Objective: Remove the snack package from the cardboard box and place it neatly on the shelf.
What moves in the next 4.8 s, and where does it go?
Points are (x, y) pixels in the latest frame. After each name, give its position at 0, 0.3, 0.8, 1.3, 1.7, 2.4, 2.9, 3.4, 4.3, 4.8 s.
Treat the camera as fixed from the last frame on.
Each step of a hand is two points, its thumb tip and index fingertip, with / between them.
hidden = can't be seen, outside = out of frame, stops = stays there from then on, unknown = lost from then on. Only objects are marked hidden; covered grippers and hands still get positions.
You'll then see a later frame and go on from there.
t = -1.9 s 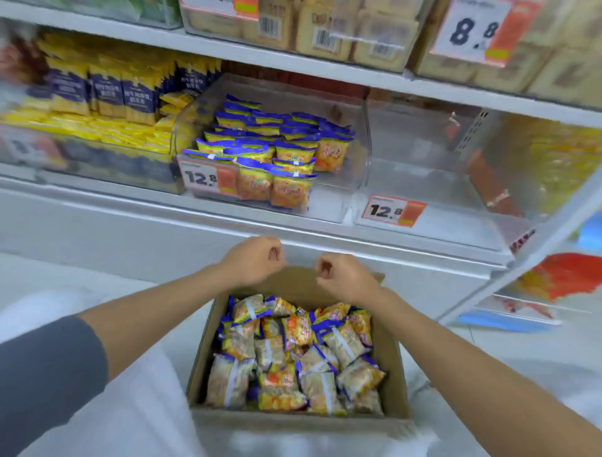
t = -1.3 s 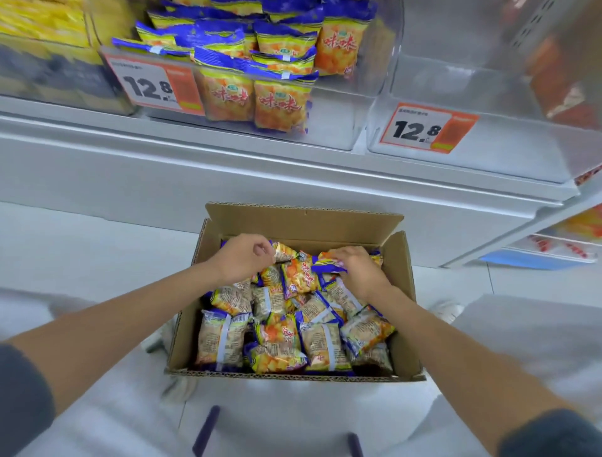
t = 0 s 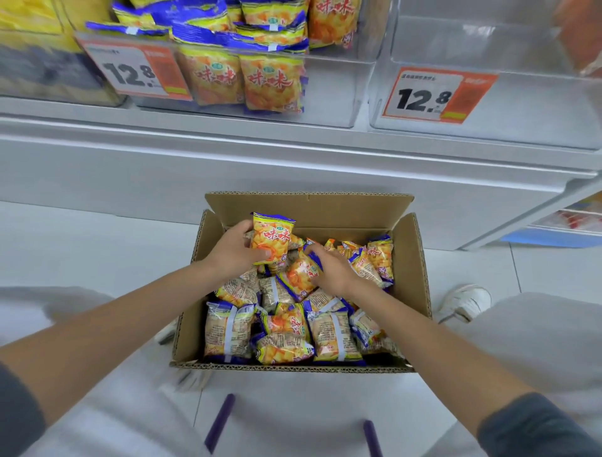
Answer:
yellow and blue snack packet: (272, 239) (274, 221) (278, 170) outside outside hidden hidden hidden hidden hidden
yellow and blue snack packet: (301, 274) (330, 242) (301, 182) outside outside (329, 43) stops
yellow and blue snack packet: hidden hidden hidden hidden hidden hidden hidden hidden (264, 210) (237, 220)
left hand: (272, 254)/(269, 230) (274, 236)/(270, 204) (306, 204)/(295, 137) outside (283, 31)/outside (275, 31)/outside (279, 33)/outside (251, 184)/(246, 195) (240, 220)/(243, 200) (243, 214)/(238, 204)
right hand: (312, 280)/(307, 254) (335, 254)/(329, 227) (306, 210)/(290, 90) outside (347, 3)/outside (329, 70)/(332, 24) (340, 38)/(340, 23) (324, 197)/(307, 199) (278, 206)/(277, 210) (286, 268)/(281, 253)

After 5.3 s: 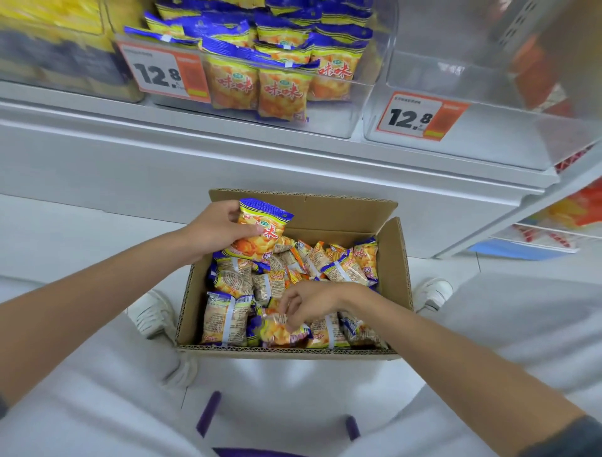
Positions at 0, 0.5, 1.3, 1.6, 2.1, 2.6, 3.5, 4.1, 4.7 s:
yellow and blue snack packet: (258, 231) (291, 212) (272, 181) (297, 144) (347, 13) (333, 57) (336, 54) stops
yellow and blue snack packet: (283, 331) (309, 243) (286, 182) (315, 149) (352, 23) (336, 71) (333, 99) stops
left hand: (264, 227)/(262, 217) (295, 212)/(294, 207) (290, 190)/(276, 168) (316, 168)/(295, 109) (289, 64)/(289, 62) (278, 64)/(282, 62) (284, 59)/(284, 64) (254, 222)/(254, 226) (258, 262)/(263, 260)
right hand: (287, 329)/(281, 317) (309, 177)/(320, 217) (296, 197)/(309, 170) (311, 184)/(303, 108) (351, 54)/outside (341, 88)/(337, 44) (326, 83)/(328, 66) (326, 244)/(318, 245) (283, 318)/(282, 293)

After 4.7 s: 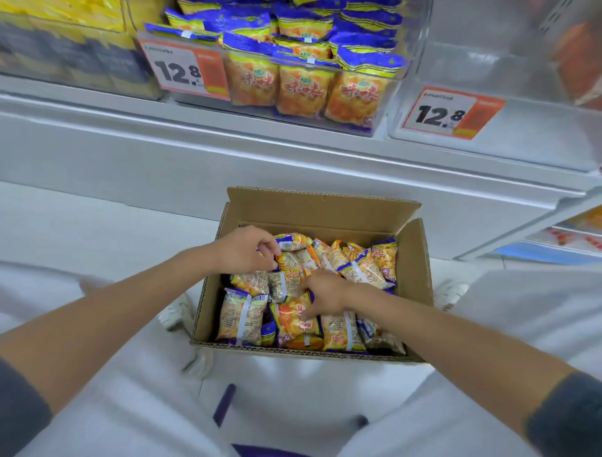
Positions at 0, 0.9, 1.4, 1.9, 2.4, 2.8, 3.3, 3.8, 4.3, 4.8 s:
yellow and blue snack packet: (294, 318) (287, 252) (291, 229) (282, 193) (234, 91) outside outside outside outside outside
yellow and blue snack packet: (342, 332) (328, 308) (325, 240) (299, 192) (240, 76) outside outside stops
left hand: (274, 262)/(280, 260) (283, 258)/(284, 252) (293, 234)/(292, 221) (305, 198)/(293, 183) (259, 74)/(262, 74) outside outside outside outside outside
right hand: (298, 318)/(298, 293) (331, 324)/(322, 288) (334, 222)/(328, 229) (310, 189)/(310, 181) (229, 113)/(260, 86) outside outside outside outside outside

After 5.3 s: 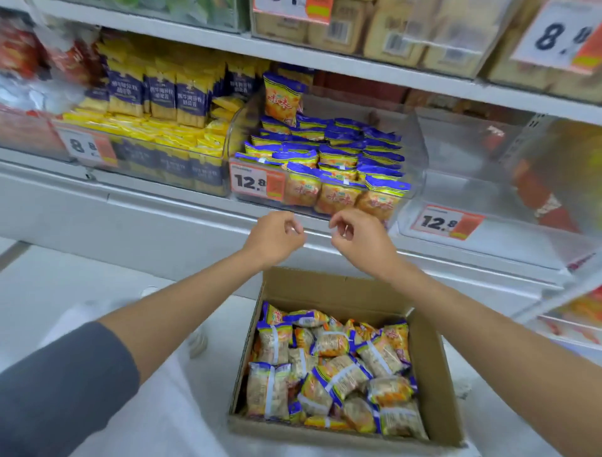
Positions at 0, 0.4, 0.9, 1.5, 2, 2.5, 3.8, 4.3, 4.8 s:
yellow and blue snack packet: (331, 343) (335, 346) (340, 327) (306, 323) (308, 298) (316, 274) (286, 166) (246, 159) (237, 151)
yellow and blue snack packet: (341, 376) (341, 376) (341, 376) (326, 387) (347, 294) (331, 273) (292, 171) (254, 165) (245, 157)
left hand: (305, 238)/(301, 239) (308, 312)/(306, 311) (337, 346)/(337, 319) (308, 337)/(299, 316) (315, 302)/(306, 292) (337, 271)/(334, 270) (298, 160)/(287, 160) (262, 159)/(245, 146) (252, 149)/(237, 141)
right hand: (336, 235)/(331, 233) (350, 359)/(344, 329) (344, 311)/(344, 317) (339, 409)/(329, 366) (360, 293)/(351, 296) (336, 273)/(324, 271) (292, 181)/(292, 163) (299, 141)/(299, 118) (292, 92)/(299, 103)

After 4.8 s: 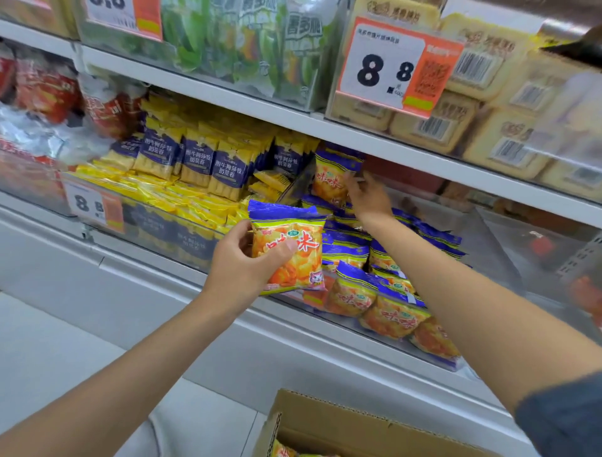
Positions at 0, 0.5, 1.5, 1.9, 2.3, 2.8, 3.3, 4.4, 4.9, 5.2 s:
yellow and blue snack packet: (334, 178) (333, 180) (334, 168) (335, 161) (335, 161) hidden hidden hidden hidden hidden
yellow and blue snack packet: (280, 241) (283, 242) (341, 190) (330, 180) (327, 183) (325, 180) (329, 177) hidden hidden hidden
yellow and blue snack packet: (289, 250) (289, 250) (341, 199) (326, 190) (324, 197) (320, 198) (323, 195) (320, 202) stops
left hand: (302, 243)/(282, 228) (300, 240)/(283, 227) (325, 190)/(311, 174) (316, 206)/(313, 172) (311, 201)/(310, 170) (313, 206)/(308, 171) (307, 200)/(304, 164) outside outside outside
right hand: (344, 172)/(347, 183) (338, 180)/(345, 193) (330, 217)/(335, 202) (307, 211)/(322, 195) (316, 206)/(337, 179) (332, 183)/(337, 178) (324, 209)/(343, 185) outside outside outside

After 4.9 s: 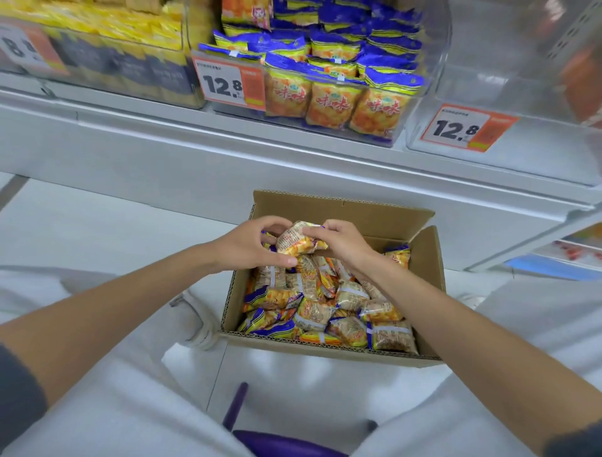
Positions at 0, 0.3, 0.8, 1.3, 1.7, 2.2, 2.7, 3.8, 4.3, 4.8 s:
yellow and blue snack packet: (299, 239) (308, 230) (301, 211) (273, 209) (249, 211) (264, 186) (271, 164) outside outside outside
yellow and blue snack packet: (273, 299) (273, 299) (273, 299) (273, 299) (268, 300) (322, 188) (280, 164) (226, 6) (224, 3) (218, 10)
left hand: (298, 260)/(297, 229) (297, 238)/(299, 222) (304, 217)/(287, 199) (274, 214)/(260, 199) (250, 215)/(233, 199) (267, 189)/(253, 173) (286, 157)/(269, 149) (214, 10)/outside (221, 4)/outside (300, 161)/(288, 155)
right hand: (295, 231)/(316, 241) (317, 210)/(322, 228) (321, 218)/(326, 194) (292, 228)/(297, 213) (280, 299)/(277, 291) (339, 184)/(338, 181) (303, 151)/(298, 150) (225, 24)/outside (241, 26)/(256, 11) (318, 158)/(308, 156)

